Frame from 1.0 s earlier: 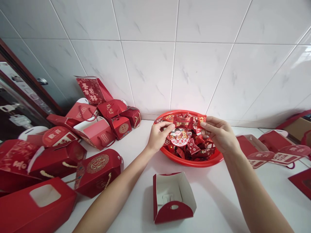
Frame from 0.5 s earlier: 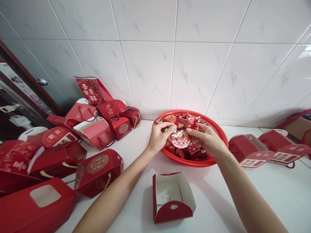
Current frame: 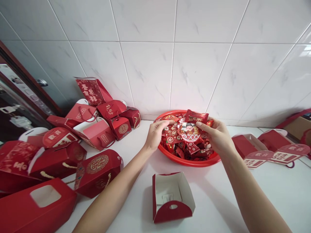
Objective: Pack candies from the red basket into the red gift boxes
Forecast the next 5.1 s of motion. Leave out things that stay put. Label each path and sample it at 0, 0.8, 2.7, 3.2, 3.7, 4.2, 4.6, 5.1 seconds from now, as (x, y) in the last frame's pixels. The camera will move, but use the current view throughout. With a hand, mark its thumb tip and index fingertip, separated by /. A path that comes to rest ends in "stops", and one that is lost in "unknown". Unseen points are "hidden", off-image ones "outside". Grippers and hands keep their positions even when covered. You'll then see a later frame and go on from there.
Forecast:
small red gift box with rounded flaps: (173, 197) (173, 197) hidden (166, 225) (191, 203) (173, 211) (173, 211) (168, 213)
red snack packet with cartoon figure: (191, 127) (197, 133) (185, 180) (180, 188) (195, 184) (194, 179) (184, 186) (179, 204)
dark red snack packet with flower pattern: (170, 134) (169, 135) hidden outside (150, 219) (145, 199) (144, 223) (139, 232)
small orange-red candy with yellow print: (210, 122) (215, 124) (190, 167) (184, 172) (200, 165) (211, 164) (201, 170) (188, 185)
left hand: (169, 122)/(175, 124) (173, 131)/(173, 124) unknown
right hand: (195, 122)/(195, 119) (200, 125)/(198, 119) (196, 167)/(196, 173) (193, 171)/(191, 176) (200, 165)/(202, 169) (201, 162)/(198, 164) (192, 169)/(189, 174) (187, 183)/(190, 193)

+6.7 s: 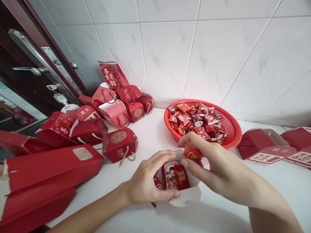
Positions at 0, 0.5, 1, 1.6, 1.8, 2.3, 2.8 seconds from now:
small red gift box with rounded flaps: (179, 180) (189, 172) (186, 181) (188, 170) stops
dark red snack packet with flower pattern: (156, 188) (165, 170) (166, 173) (162, 164) (169, 146) (188, 124) (201, 128)
small orange-red candy with yellow print: (193, 154) (201, 146) (195, 158) (189, 169) stops
left hand: (178, 193)/(178, 157) (184, 184)/(189, 150) (184, 196)/(189, 157) (180, 152)/(182, 140) (174, 112)/(177, 118) (186, 121)/(185, 119) (188, 156)/(183, 158)
right hand: (187, 160)/(181, 154) (193, 147)/(187, 147) unknown

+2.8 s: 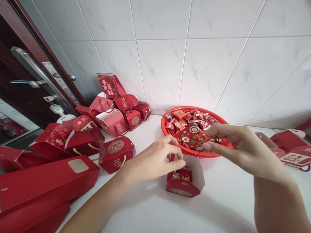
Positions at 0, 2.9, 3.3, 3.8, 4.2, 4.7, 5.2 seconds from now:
small red gift box with rounded flaps: (185, 178) (187, 182) (186, 178) (177, 183) stops
dark red snack packet with flower pattern: (193, 137) (181, 176) (181, 176) (181, 176) (181, 176) hidden hidden
left hand: (184, 163)/(181, 165) (173, 195)/(193, 161) (167, 185)/(189, 154) (150, 193)/(178, 157) (164, 191)/(186, 161) (183, 169)/(184, 155) (183, 168)/(175, 163)

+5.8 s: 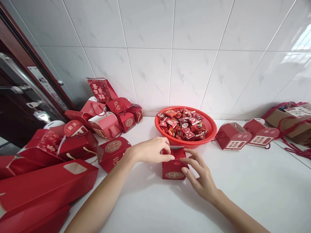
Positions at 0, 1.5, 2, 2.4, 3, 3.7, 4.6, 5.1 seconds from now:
small red gift box with rounded flaps: (174, 165) (176, 166) (180, 165) (180, 162) (180, 161) (183, 162) (260, 158) (289, 153)
left hand: (174, 157)/(168, 161) (172, 164)/(168, 165) (179, 166)/(174, 165) (179, 167)/(175, 165) (178, 173)/(172, 169) (171, 173)/(175, 169) (191, 176)/(193, 175) (188, 173)/(191, 175)
right hand: (184, 167)/(180, 161) (187, 161)/(183, 151) (191, 158)/(187, 152) (181, 178)/(184, 160) (180, 178)/(183, 165) (183, 183)/(186, 161) (263, 165)/(268, 158) (292, 159)/(301, 155)

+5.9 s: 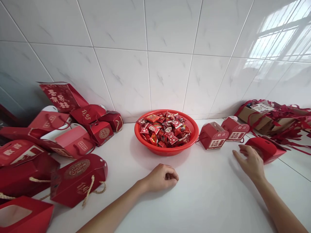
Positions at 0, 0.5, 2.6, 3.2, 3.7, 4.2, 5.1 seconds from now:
tall red gift box with window: (23, 217) (23, 217) hidden (145, 191) (161, 172) (160, 171) (160, 168)

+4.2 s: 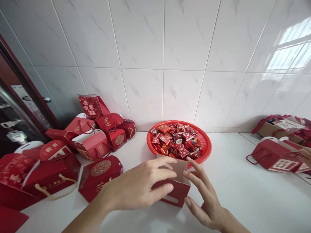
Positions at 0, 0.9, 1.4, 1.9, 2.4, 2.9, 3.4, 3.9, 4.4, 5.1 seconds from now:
bright red candy packet with gold print: hidden hidden (181, 137) (174, 137) (171, 134) (168, 132) (168, 131) (166, 130) (168, 133) (166, 131)
red candy packet with white spots: hidden hidden hidden hidden (181, 148) (181, 151) (183, 144) (180, 136) (174, 139) (173, 138)
left hand: (171, 186)/(178, 185) (173, 143)/(174, 143) (173, 146)/(175, 134) (174, 139)/(175, 142) (174, 138)/(174, 140) (169, 133)/(169, 136) (169, 132)/(169, 132) (169, 131)/(168, 128) (171, 138)/(172, 132) (170, 138)/(168, 129)
right hand: (188, 194)/(184, 173) (188, 143)/(193, 144) (184, 135)/(186, 136) (178, 134)/(179, 139) (179, 135)/(179, 136) (182, 154)/(182, 150) (180, 146)/(182, 149) (182, 132)/(186, 140) (174, 136)/(175, 144) (173, 139)/(175, 147)

